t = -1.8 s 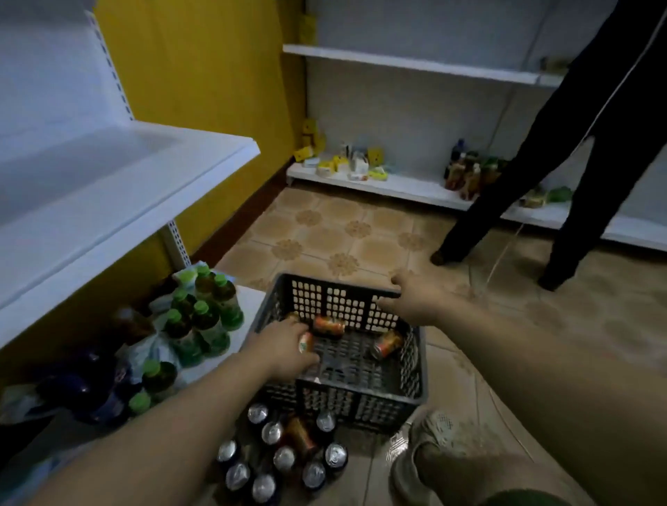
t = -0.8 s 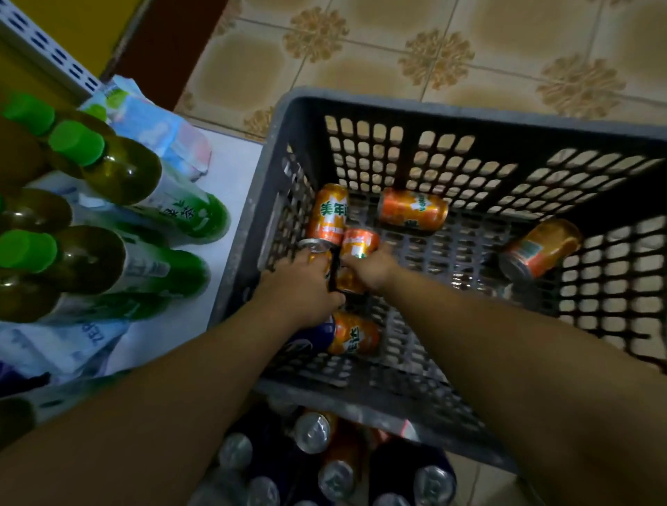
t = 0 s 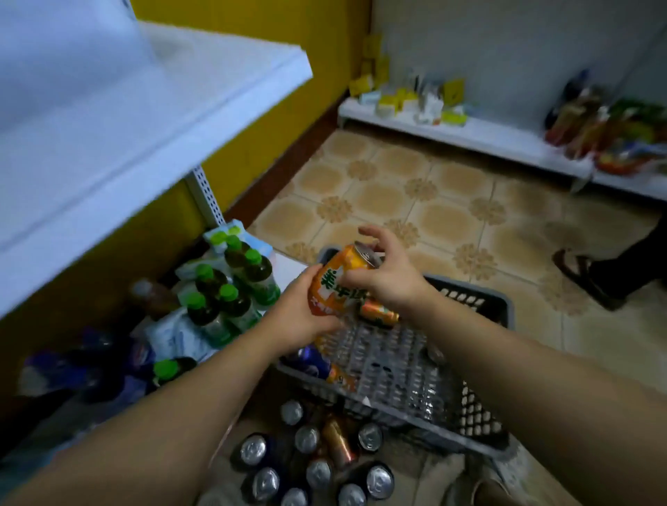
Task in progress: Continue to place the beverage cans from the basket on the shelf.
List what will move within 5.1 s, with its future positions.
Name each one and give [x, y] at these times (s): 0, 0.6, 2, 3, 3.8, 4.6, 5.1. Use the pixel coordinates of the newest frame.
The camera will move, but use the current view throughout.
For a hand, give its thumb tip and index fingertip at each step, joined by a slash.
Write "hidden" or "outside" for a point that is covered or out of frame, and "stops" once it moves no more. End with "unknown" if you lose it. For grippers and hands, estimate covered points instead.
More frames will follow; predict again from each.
orange Mirinda can: [340, 279] outside hidden hidden hidden hidden hidden
blue Pepsi can: [310, 361] [310, 361] [310, 361] [310, 361] hidden [325, 356] [291, 299]

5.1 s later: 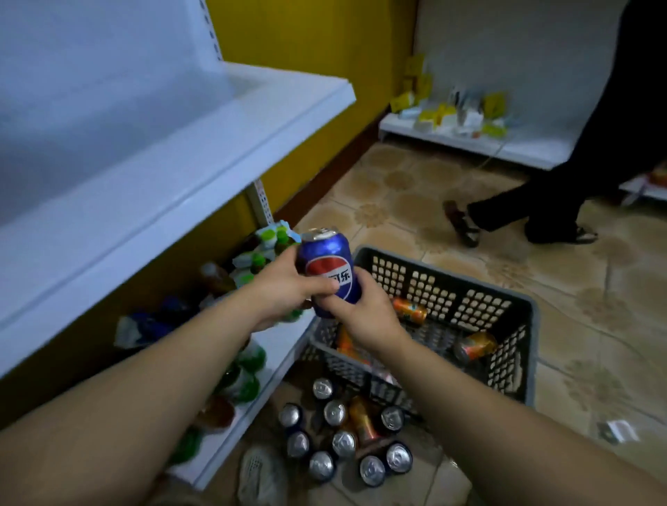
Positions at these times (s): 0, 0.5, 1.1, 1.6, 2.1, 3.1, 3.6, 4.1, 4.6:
blue Pepsi can: [329, 271] outside hidden hidden hidden hidden hidden hidden hidden
left hand: [337, 288]/[327, 253] outside unknown
right hand: [313, 300]/[330, 275] outside outside outside outside unknown

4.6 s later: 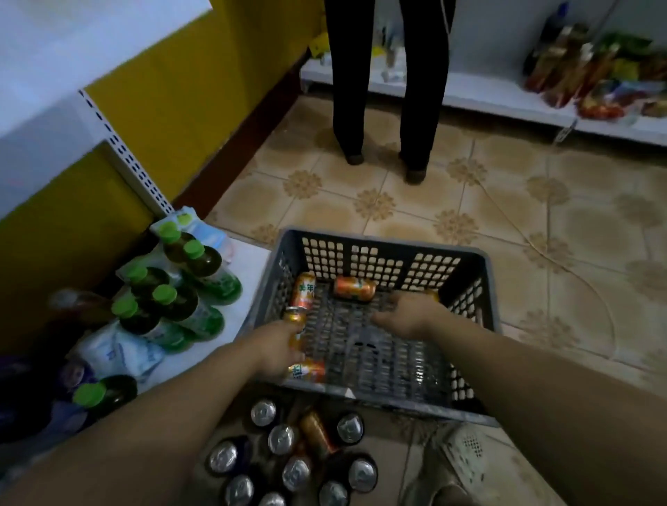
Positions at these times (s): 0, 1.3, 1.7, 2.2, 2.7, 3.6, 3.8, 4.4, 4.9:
orange Mirinda can: [306, 370] [294, 295] hidden hidden hidden hidden hidden hidden hidden
left hand: [306, 354]/[306, 332] [280, 285]/[276, 277] unknown
right hand: [368, 311]/[386, 301] [321, 299]/[311, 300] unknown

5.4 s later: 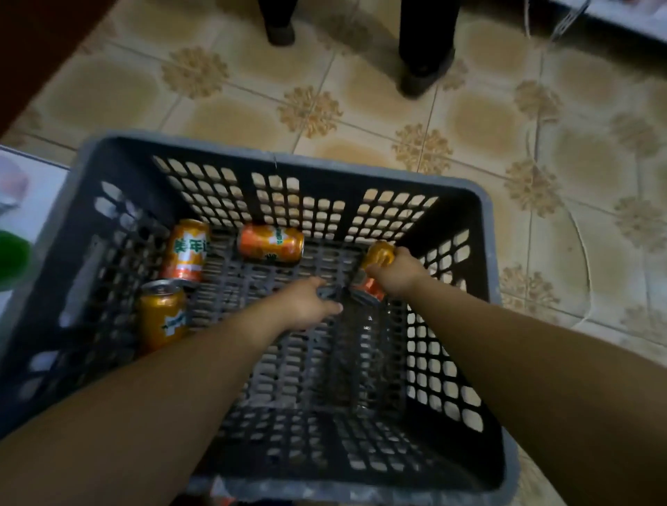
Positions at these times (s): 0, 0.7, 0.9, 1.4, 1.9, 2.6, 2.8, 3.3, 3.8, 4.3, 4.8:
orange Mirinda can: [373, 273] [319, 262] hidden hidden hidden hidden hidden hidden hidden hidden hidden
left hand: [345, 302]/[322, 277] [329, 357]/[292, 279] unknown
right hand: [367, 264]/[396, 249] [298, 258]/[351, 204] unknown

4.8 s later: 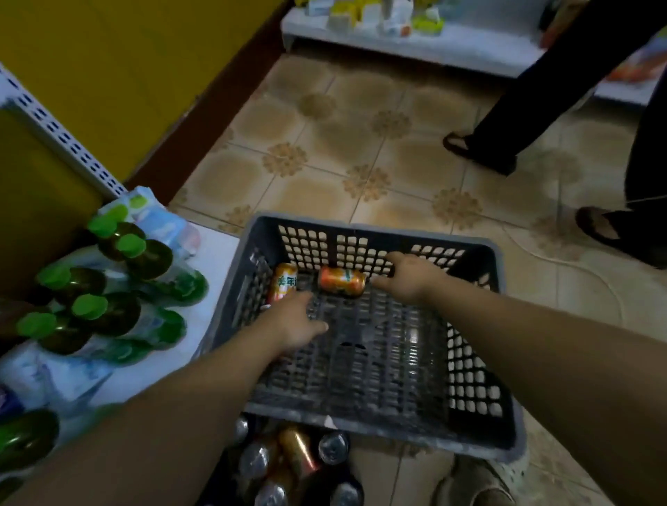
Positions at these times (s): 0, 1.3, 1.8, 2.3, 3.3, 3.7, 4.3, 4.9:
orange Mirinda can: [342, 281] [268, 241] hidden hidden hidden hidden hidden hidden
left hand: [334, 324]/[316, 298] [291, 286]/[265, 250] unknown
right hand: [367, 276]/[388, 253] [249, 186]/[284, 195] unknown

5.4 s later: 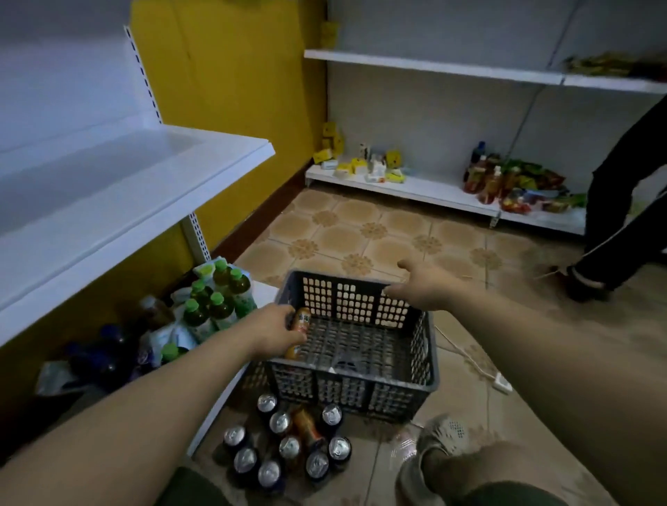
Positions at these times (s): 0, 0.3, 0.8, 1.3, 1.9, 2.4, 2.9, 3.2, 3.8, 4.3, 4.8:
orange Mirinda can: [293, 349] [293, 349] [295, 336] [300, 340] [304, 243] [56, 215] outside outside outside outside outside
left hand: [309, 334]/[295, 315] [310, 327]/[298, 318] [302, 343]/[294, 339] [305, 352]/[297, 348] [295, 265]/[298, 267] [81, 279]/[86, 237] outside outside outside outside [162, 342]/[139, 306]
right hand: [381, 288]/[399, 259] [362, 294]/[374, 278] [310, 326]/[315, 320] [297, 330]/[308, 328] [317, 227]/[323, 227] [19, 144]/[43, 133] outside outside outside outside [203, 248]/[228, 211]

